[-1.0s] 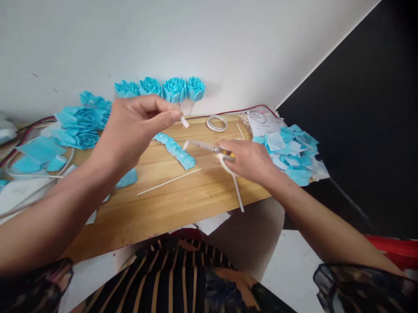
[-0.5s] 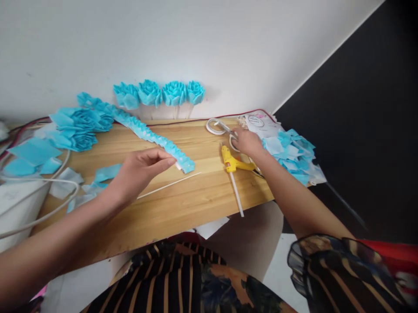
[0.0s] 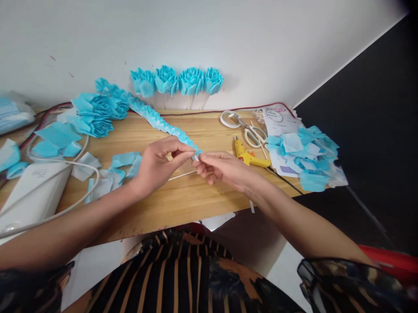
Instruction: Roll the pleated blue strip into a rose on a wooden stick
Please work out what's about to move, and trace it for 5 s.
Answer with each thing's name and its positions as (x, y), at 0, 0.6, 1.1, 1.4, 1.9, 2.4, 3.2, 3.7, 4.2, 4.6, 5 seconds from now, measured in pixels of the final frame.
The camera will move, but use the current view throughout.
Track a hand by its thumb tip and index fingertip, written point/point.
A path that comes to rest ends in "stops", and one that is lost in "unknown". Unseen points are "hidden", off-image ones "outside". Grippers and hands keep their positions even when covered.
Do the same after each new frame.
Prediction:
small white tape piece: (195, 158) (198, 158) (211, 156) (205, 160) (202, 160) (204, 158) (201, 162) stops
left hand: (195, 152)/(194, 157) (196, 157)/(197, 156) (186, 162)/(193, 166) (186, 164)/(191, 167) (184, 165)/(189, 169) (185, 166)/(191, 169) (190, 164)/(194, 167) unknown
right hand: (194, 157)/(194, 167) (199, 156)/(205, 162) (216, 154)/(218, 160) (208, 158)/(211, 163) (206, 158)/(213, 165) (207, 156)/(209, 162) (205, 160)/(213, 166) (215, 163)/(202, 151) (216, 162)/(203, 147) (215, 157)/(201, 144) (211, 158)/(199, 148)

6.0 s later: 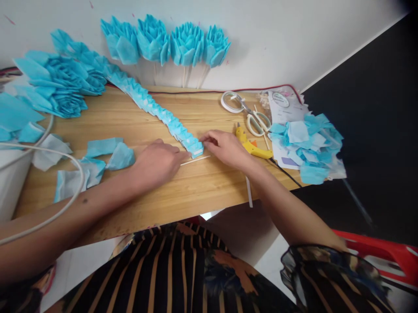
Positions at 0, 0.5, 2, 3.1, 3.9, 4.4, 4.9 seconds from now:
pleated blue strip: (144, 100) (140, 99) (136, 95) (132, 89) (134, 93) stops
small white tape piece: (197, 153) (189, 144) (199, 137) (195, 134) (196, 145) (196, 139) (196, 140)
left hand: (177, 158)/(183, 160) (177, 142)/(180, 144) (197, 122)/(204, 115) (198, 122)/(193, 127) (197, 131)/(193, 136) (198, 124)/(193, 131) (200, 120)/(198, 125)
right hand: (207, 143)/(200, 143) (204, 140)/(201, 142) (204, 132)/(210, 118) (197, 132)/(204, 115) (201, 133)/(202, 120) (196, 134)/(200, 120) (194, 138)/(200, 119)

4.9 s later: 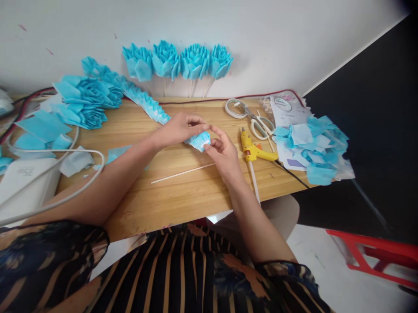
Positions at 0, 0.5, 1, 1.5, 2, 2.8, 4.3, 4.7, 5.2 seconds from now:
small white tape piece: (204, 145) (207, 142) (202, 146) (201, 147) (201, 146) (201, 147) (187, 158) (185, 159) (187, 162)
left hand: (208, 127)/(205, 132) (193, 133)/(198, 148) (192, 146)/(193, 154) (196, 152)/(194, 154) (199, 150)/(193, 155) (199, 150)/(191, 154) (190, 151)/(190, 156) (188, 151)/(188, 157) (191, 156)/(190, 162)
right hand: (203, 144)/(208, 125) (206, 141)/(213, 123) (200, 146)/(208, 124) (199, 148)/(204, 129) (209, 145)/(206, 141) (221, 142)/(214, 138) (197, 150)/(194, 152) (195, 151)/(191, 154) (193, 155)/(195, 159)

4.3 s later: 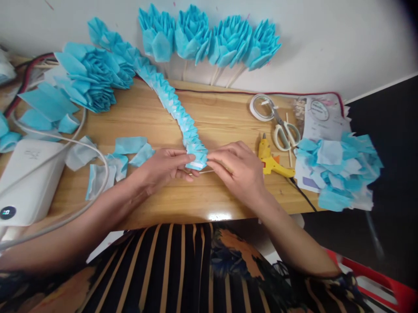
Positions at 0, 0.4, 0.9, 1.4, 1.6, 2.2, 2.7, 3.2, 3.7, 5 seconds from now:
pleated blue strip: (165, 91) (163, 92) (163, 93) (163, 94) (163, 94) (164, 95) (164, 95) (167, 97) stops
left hand: (201, 158)/(200, 161) (200, 159)/(198, 163) (202, 164)/(199, 169) (202, 163)/(197, 171) (202, 155)/(200, 169) (202, 159)/(199, 168) (198, 158)/(196, 165) (201, 161)/(197, 165) (202, 161)/(197, 169) (202, 162)/(197, 169)
right hand: (209, 159)/(206, 160) (207, 159)/(202, 162) (204, 162)/(205, 167) (208, 160)/(208, 168) (208, 160)/(207, 169) (211, 159)/(208, 170) (221, 156)/(211, 154) (210, 157)/(206, 141) (208, 157)/(205, 158) (206, 158)/(205, 142)

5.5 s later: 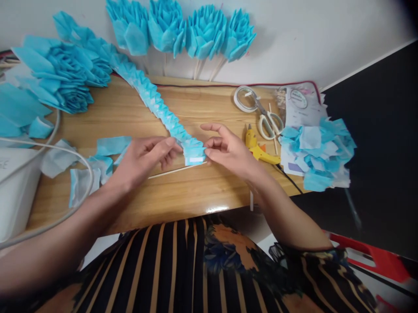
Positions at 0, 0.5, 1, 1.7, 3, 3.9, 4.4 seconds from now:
small white tape piece: (197, 159) (195, 162) (202, 161) (194, 170) (197, 166) (201, 161) (201, 163)
left hand: (179, 140)/(181, 153) (201, 149)/(203, 151) (211, 149)/(208, 151) (208, 143)/(199, 149) (206, 156)/(199, 158) (205, 148)/(202, 150) (209, 148)/(207, 146)
right hand: (204, 151)/(199, 129) (205, 153)/(196, 114) (211, 151)/(205, 118) (208, 161)/(200, 135) (204, 156)/(203, 115) (213, 154)/(216, 123) (205, 152)/(207, 129)

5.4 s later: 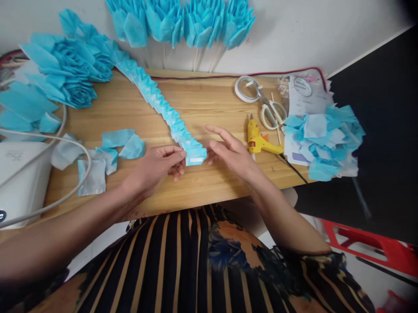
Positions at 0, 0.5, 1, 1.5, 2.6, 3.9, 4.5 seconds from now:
small white tape piece: (196, 160) (191, 158) (192, 159) (192, 159) (185, 159) (189, 156) (190, 158)
left hand: (193, 157)/(185, 165) (186, 152)/(178, 163) (183, 152)/(178, 164) (184, 152)/(178, 164) (188, 160)/(182, 166) (188, 158)/(181, 166) (192, 159)/(187, 164)
right hand: (206, 142)/(202, 128) (208, 141)/(204, 123) (199, 154)/(193, 131) (200, 153)/(195, 130) (191, 161)/(181, 142) (205, 150)/(205, 130) (191, 158)/(191, 131)

